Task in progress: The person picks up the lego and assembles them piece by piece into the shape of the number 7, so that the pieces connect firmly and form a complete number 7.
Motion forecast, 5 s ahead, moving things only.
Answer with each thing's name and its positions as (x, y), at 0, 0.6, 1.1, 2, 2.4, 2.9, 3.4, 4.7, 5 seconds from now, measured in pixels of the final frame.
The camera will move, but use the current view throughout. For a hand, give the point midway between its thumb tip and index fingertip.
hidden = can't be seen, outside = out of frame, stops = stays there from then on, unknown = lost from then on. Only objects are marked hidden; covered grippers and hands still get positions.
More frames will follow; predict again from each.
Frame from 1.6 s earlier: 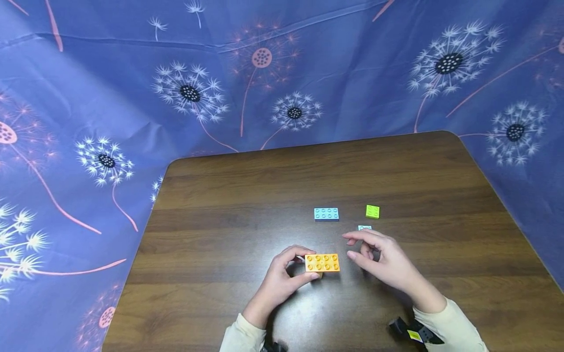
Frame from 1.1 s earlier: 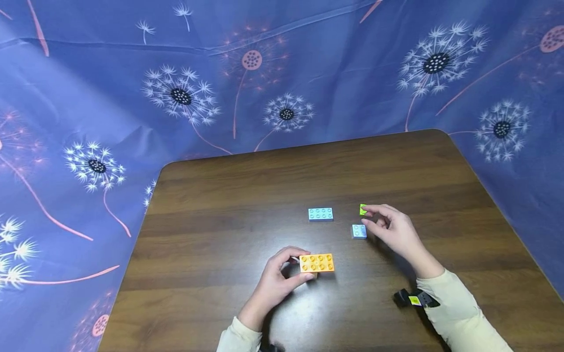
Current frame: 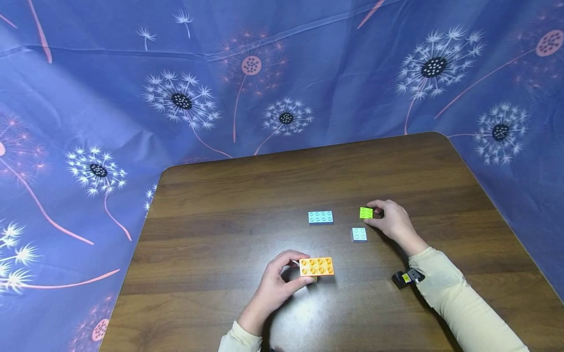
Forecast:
lime green square brick: (366, 213) (365, 211) (361, 217) (346, 256) (341, 263) stops
right hand: (374, 214) (373, 214) (369, 220) (352, 260) (349, 268) (347, 268) (340, 269) stops

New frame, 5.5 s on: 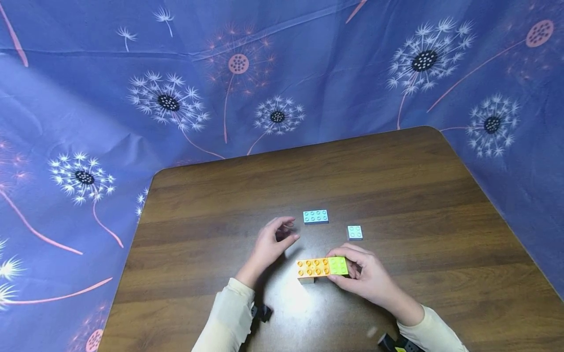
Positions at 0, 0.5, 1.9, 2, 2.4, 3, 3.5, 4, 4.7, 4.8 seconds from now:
long light blue brick: (316, 216) (316, 216) (314, 220) (313, 219) (310, 224) (324, 250) (331, 260) stops
left hand: (302, 229) (311, 219) (313, 222) (312, 222) (308, 228) (320, 255) (326, 266) stops

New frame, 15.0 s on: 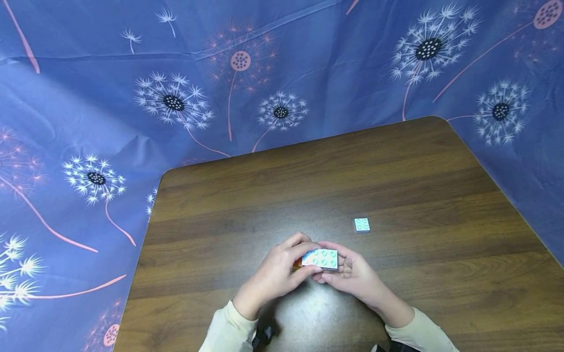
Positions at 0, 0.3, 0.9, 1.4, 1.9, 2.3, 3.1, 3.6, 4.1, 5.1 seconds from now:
long light blue brick: (320, 258) (319, 258) (321, 255) (321, 253) (322, 255) (326, 253) (334, 252) (326, 252) stops
small light blue square brick: (361, 225) (361, 225) (361, 225) (361, 225) (361, 225) (361, 225) (361, 225) (361, 225) (361, 225) (329, 224)
left hand: (327, 262) (328, 263) (329, 260) (328, 259) (322, 258) (313, 260) (312, 265) (307, 266) (306, 266) (302, 265)
right hand: (328, 261) (336, 252) (333, 248) (330, 248) (333, 251) (338, 246) (350, 241) (372, 220) (370, 225) (338, 228)

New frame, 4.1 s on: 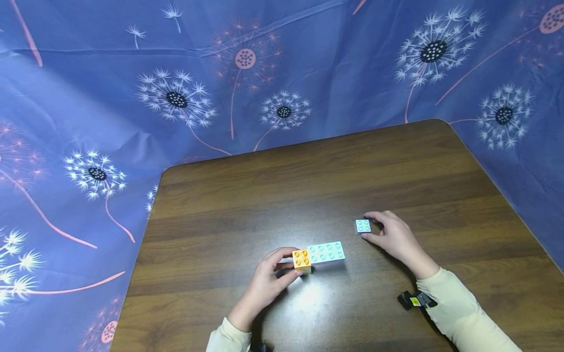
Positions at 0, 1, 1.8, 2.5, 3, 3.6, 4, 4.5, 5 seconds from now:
orange-topped lego stack: (302, 259) (299, 259) (294, 270) (293, 271) (292, 271) (294, 270) (292, 271) (294, 270) (297, 269)
long light blue brick: (326, 252) (324, 253) (312, 256) (311, 256) (310, 256) (311, 257) (311, 255) (316, 254) (316, 255)
small light blue square brick: (363, 226) (332, 225) (290, 256) stops
right hand: (372, 227) (341, 229) (298, 261) (299, 260) (299, 261) (300, 263) (298, 260) (302, 256) (302, 259)

